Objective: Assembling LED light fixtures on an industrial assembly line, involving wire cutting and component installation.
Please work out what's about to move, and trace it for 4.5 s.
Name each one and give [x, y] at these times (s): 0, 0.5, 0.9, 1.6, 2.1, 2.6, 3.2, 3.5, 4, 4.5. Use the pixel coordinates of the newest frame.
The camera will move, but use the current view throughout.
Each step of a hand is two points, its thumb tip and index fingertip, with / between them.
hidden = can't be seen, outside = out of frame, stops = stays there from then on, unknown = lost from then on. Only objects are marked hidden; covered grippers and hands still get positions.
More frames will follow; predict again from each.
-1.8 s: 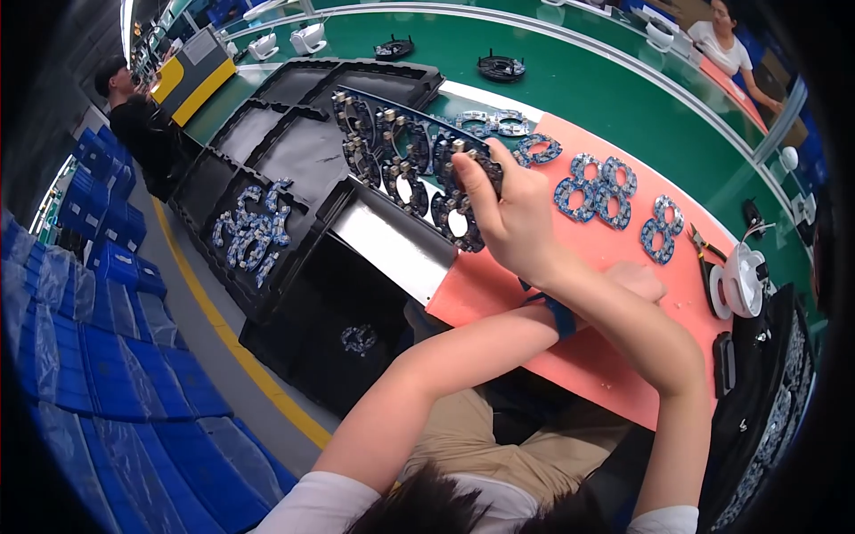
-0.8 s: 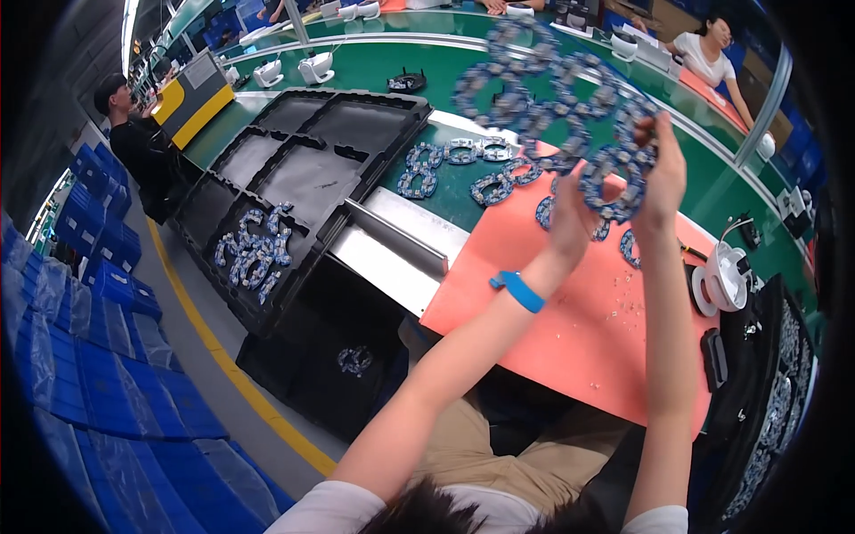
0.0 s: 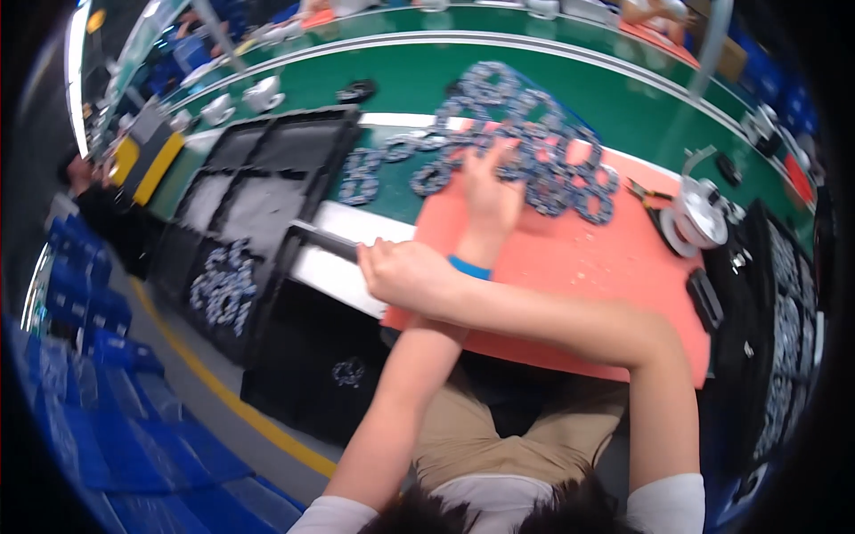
panel of blue circuit boards: [524, 136] [481, 134] [466, 137] [472, 141] [478, 140] [479, 141] [486, 146] [505, 147] [523, 137] [515, 141]
thin narrow strip: hidden [553, 217] [570, 221] [545, 248] [571, 257] [647, 259] [647, 263] [633, 261] [608, 275] [618, 273]
left hand: [495, 140]/[486, 128] [443, 136]/[451, 122] [427, 140]/[430, 125] [434, 140]/[436, 128] [437, 141]/[442, 130] [435, 144]/[443, 129] [443, 144]/[450, 132] [467, 138]/[474, 129] [492, 128]/[500, 118] [479, 133]/[485, 124]
right hand: [379, 269]/[368, 249] [590, 224]/[582, 209] [609, 239]/[603, 229] [592, 245]/[583, 237] [620, 262]/[610, 251] [667, 296]/[666, 284] [656, 305]/[659, 295] [645, 304]/[648, 292] [640, 306]/[639, 293] [635, 315]/[637, 303]

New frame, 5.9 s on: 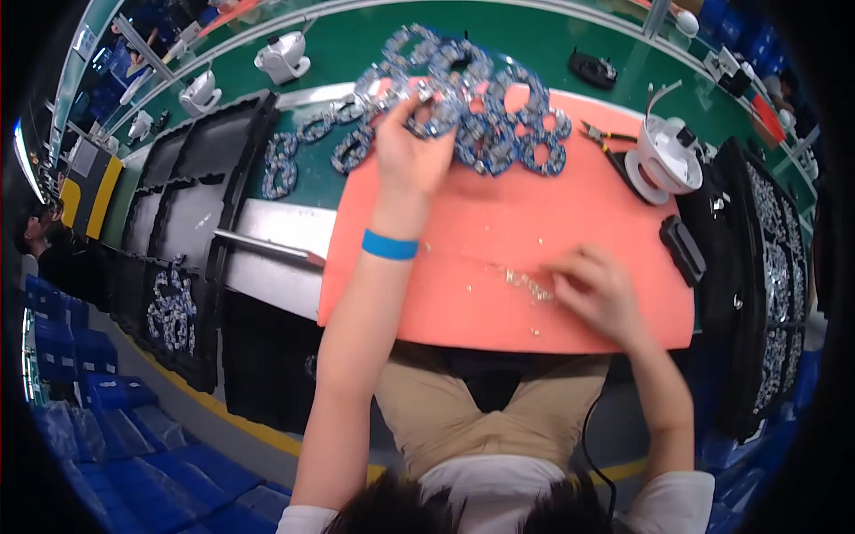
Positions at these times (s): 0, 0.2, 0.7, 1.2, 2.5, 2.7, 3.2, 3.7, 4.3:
panel of blue circuit boards: [454, 96] [426, 80] [418, 76] [456, 99] [458, 106] [459, 105] [448, 99] [337, 118] [338, 305]
thin narrow strip: [505, 267] [448, 273] [459, 260] [519, 252] [490, 334] [488, 343] [477, 356] hidden hidden
small pale scraps: [528, 284] [522, 284] [522, 284] [522, 284] [501, 339] [500, 348] hidden hidden hidden
left hand: [410, 92]/[425, 78] [378, 82]/[391, 71] [372, 83]/[384, 69] [409, 93]/[422, 82] [403, 93]/[421, 82] [404, 91]/[423, 80] [390, 89]/[411, 73] [259, 143]/[266, 104] [284, 315]/[291, 279]
right hand: [559, 281]/[549, 268] [514, 254]/[502, 244] [517, 237]/[502, 232] [577, 272]/[565, 262] [551, 348]/[541, 336] [550, 354]/[540, 342] [542, 363]/[530, 354] [407, 325]/[412, 314] [510, 369]/[498, 359]

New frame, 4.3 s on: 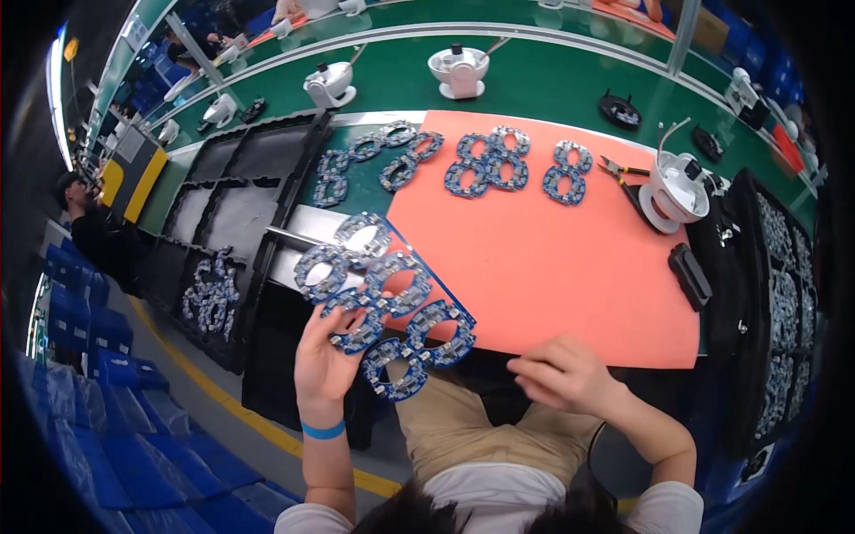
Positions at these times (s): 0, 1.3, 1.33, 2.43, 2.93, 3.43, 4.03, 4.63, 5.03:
panel of blue circuit boards: [382, 302] [278, 182] stops
black and yellow cutting pliers: [623, 175] [623, 175] [623, 175] [624, 180] [621, 187] [627, 198] [586, 214] [572, 208] [567, 213]
white round fixture housing: [676, 191] [676, 191] [676, 191] [547, 265] [540, 269] [545, 269] [541, 266] stops
left hand: [330, 307]/[340, 276] [572, 237]/[599, 196] [599, 234]/[627, 195] [483, 288]/[497, 280] [521, 210]/[516, 173] [508, 246]/[536, 236] [517, 213]/[512, 208] [515, 211]/[511, 206] [523, 213]/[516, 207]
right hand: [526, 377]/[517, 364] [674, 283]/[695, 260] [670, 282]/[690, 258] [625, 205]/[631, 178] [628, 200]/[630, 182] [636, 219]/[642, 195] [598, 232]/[601, 198] [587, 231]/[588, 191] [576, 224]/[586, 196]

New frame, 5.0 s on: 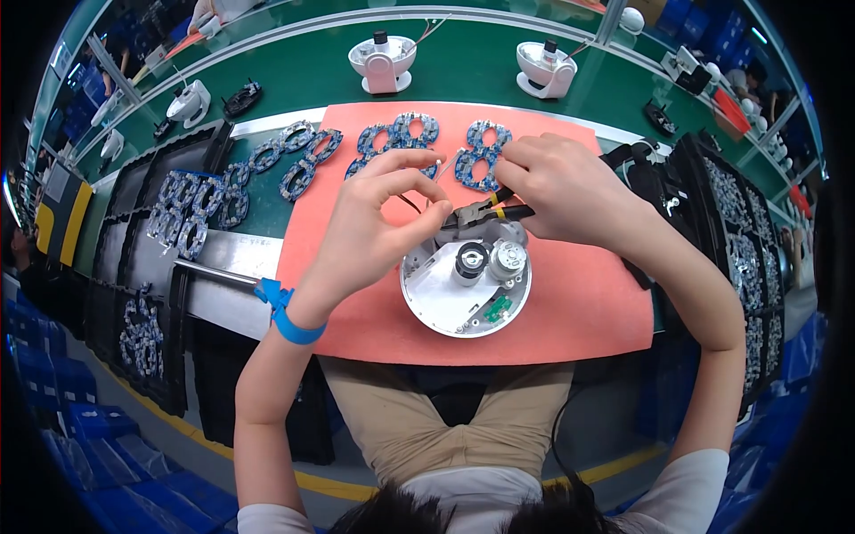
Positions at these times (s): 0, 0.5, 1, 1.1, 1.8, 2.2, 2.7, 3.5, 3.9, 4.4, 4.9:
black and yellow cutting pliers: [494, 208] [535, 189] [551, 226] [579, 194] [356, 368] [252, 330] [350, 295] [654, 143] [657, 91] [655, 86] [684, 67]
white round fixture housing: [465, 275] [458, 270] [458, 270] [458, 270] [458, 270] [495, 192] [565, 70] [646, 77] stops
white round fixture housing: [545, 69] [545, 69] [545, 69] [545, 69] [545, 69] [545, 69] [545, 69] [545, 69] [545, 69] [684, 86] [699, 56]
left hand: [442, 213]/[434, 207] [323, 204]/[329, 206] [351, 251]/[349, 256] [352, 254]/[347, 256] [359, 395]/[371, 392] [258, 361]/[284, 374] [338, 335]/[362, 348] [528, 263]/[519, 237] [423, 276]/[417, 257] [427, 277]/[415, 252] [432, 281]/[421, 254]
right hand: [506, 215]/[515, 182] [510, 222]/[535, 210] [505, 248]/[511, 222] [533, 217]/[538, 200] [497, 340]/[508, 294] [521, 251]/[513, 236] [572, 82]/[575, 74] [599, 164]/[611, 148] [657, 121]/[666, 105] [663, 114]/[664, 99] [686, 92]/[692, 77]

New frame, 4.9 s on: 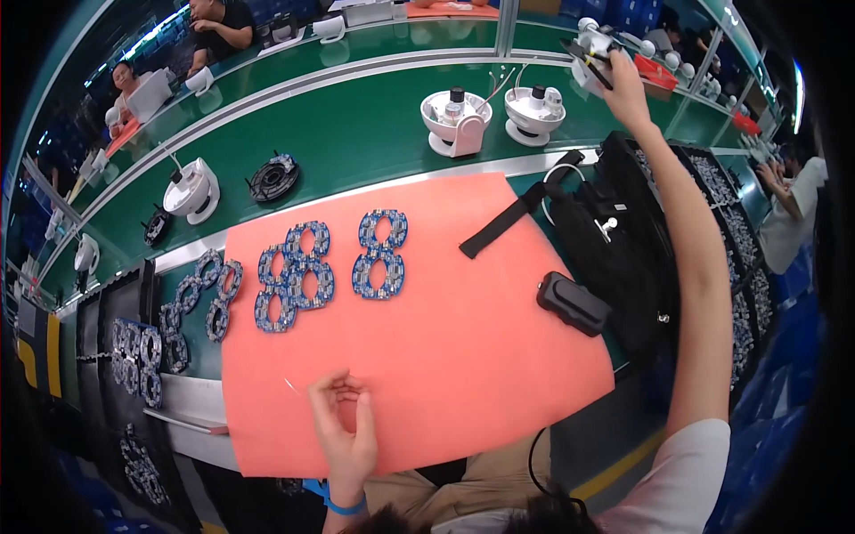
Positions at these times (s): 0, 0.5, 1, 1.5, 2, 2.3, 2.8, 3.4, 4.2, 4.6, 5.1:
black and yellow cutting pliers: [592, 61] [473, 415] [474, 291] [456, 321] [452, 317] [467, 385] [461, 387] [504, 69] [589, 64] [541, 355] [552, 393]
white round fixture housing: [596, 63] [405, 329] [385, 368] [387, 369] [388, 368] [375, 365] [406, 302] [612, 119] stops
white round fixture housing: [456, 121] [456, 121] [456, 121] [456, 121] [456, 121] [456, 121] [456, 121] [456, 121] [615, 75] [439, 296] [372, 417]
left hand: [364, 395]/[346, 373] [399, 408]/[351, 373] [348, 364]/[363, 339] [367, 340]/[391, 332] [358, 335]/[382, 325] [308, 329]/[310, 322] [291, 368]/[295, 361] [309, 376]/[305, 364] [315, 376]/[310, 361] [310, 380]/[307, 366] [332, 389]/[330, 374]
right hand: [603, 84]/[605, 64] [483, 356]/[467, 354] [519, 302]/[507, 262] [514, 320]/[500, 282] [502, 313]/[504, 294] [497, 373]/[491, 346] [463, 339]/[457, 331] [525, 97]/[527, 69] [618, 79]/[612, 58] [556, 304]/[554, 300] [483, 433]/[492, 412]

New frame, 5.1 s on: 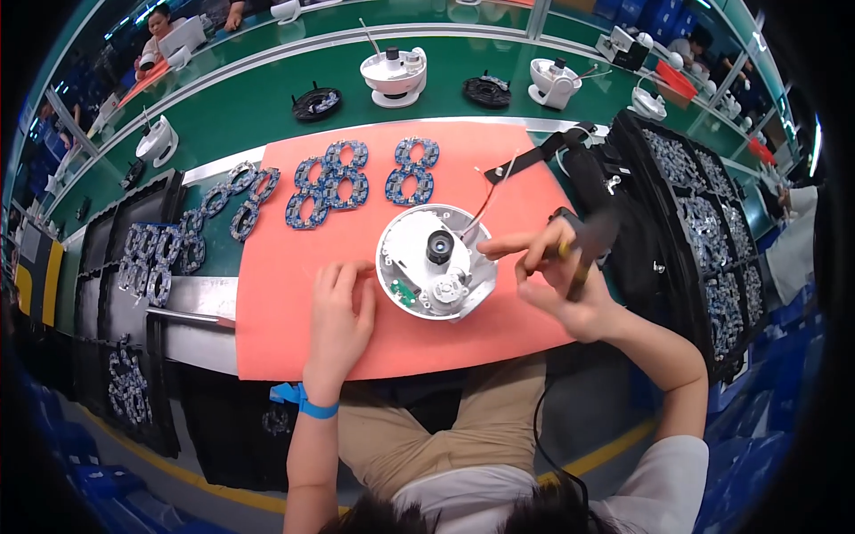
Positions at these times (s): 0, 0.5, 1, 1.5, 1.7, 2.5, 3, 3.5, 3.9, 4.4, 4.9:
black and yellow cutting pliers: [577, 248] [584, 186] [509, 212] [496, 227] [507, 223] [490, 292] [352, 89] [500, 81] [530, 81] [480, 336] [507, 182]
white round fixture housing: [436, 262] [436, 259] [441, 264] [444, 262] [439, 261] [446, 236] [361, 77] [358, 65] stops
white round fixture housing: [394, 76] [394, 76] [394, 76] [394, 76] [394, 76] [394, 76] [394, 76] [505, 69] [526, 63] [456, 256] [462, 265]
left hand: [367, 285]/[368, 270] [376, 260]/[382, 243] [420, 244]/[435, 229] [422, 226]/[434, 214] [397, 210]/[404, 200] [339, 275]/[339, 272] [352, 284]/[352, 282] [323, 279]/[319, 270] [332, 278]/[328, 268] [374, 282]/[362, 259] [415, 257]/[410, 249]
right hand: [522, 293]/[531, 266] [550, 247]/[547, 219] [545, 225]/[544, 191] [536, 230]/[536, 207] [544, 230]/[546, 213] [513, 285]/[482, 264] [366, 104]/[365, 82] [510, 86]/[513, 73] [542, 90]/[540, 77] [507, 317]/[489, 296] [528, 190]/[515, 157]

